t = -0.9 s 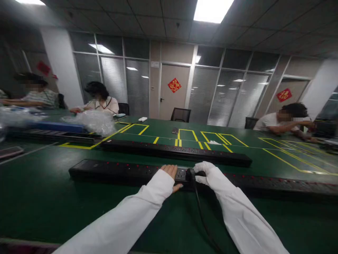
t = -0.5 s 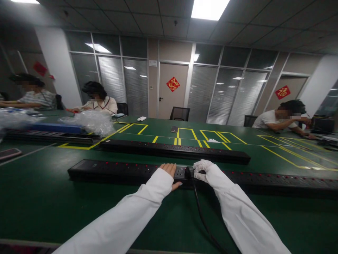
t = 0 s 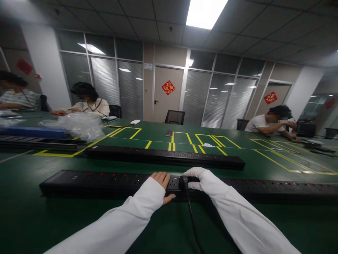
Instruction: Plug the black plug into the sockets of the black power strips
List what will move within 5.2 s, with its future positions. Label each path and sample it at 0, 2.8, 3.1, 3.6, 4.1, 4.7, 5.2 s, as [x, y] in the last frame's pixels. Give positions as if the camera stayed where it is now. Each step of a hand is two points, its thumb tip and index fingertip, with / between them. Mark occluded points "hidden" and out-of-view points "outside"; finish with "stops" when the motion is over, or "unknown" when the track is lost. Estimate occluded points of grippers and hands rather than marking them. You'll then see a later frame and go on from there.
black plug with cord: [183, 183] [160, 176] [163, 179] [162, 177] [161, 174] stops
right hand: [188, 185]/[184, 175] [173, 177]/[169, 174] [169, 183]/[168, 175] [163, 183]/[160, 163] [157, 176]/[160, 168] stops

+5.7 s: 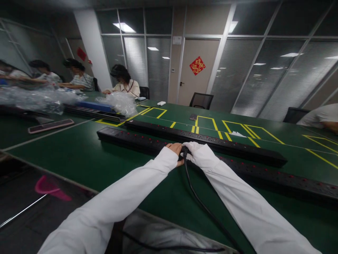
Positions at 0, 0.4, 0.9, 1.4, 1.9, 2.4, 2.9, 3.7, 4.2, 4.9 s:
black plug with cord: [184, 151] [188, 150] [209, 151] [197, 151] stops
left hand: [185, 160]/[185, 146] [186, 160]/[185, 146] [187, 160]/[185, 146] [187, 159]/[185, 146] [187, 160]/[184, 146] [186, 162]/[188, 149] [185, 161]/[188, 150] [188, 162]/[190, 150] [197, 162]/[192, 152] [197, 162]/[192, 153]
right hand: [184, 153]/[184, 145] [186, 152]/[185, 144] [206, 147]/[204, 147] [194, 151]/[194, 147] [194, 157]/[194, 148] [194, 157]/[193, 148] [196, 158]/[192, 148] stops

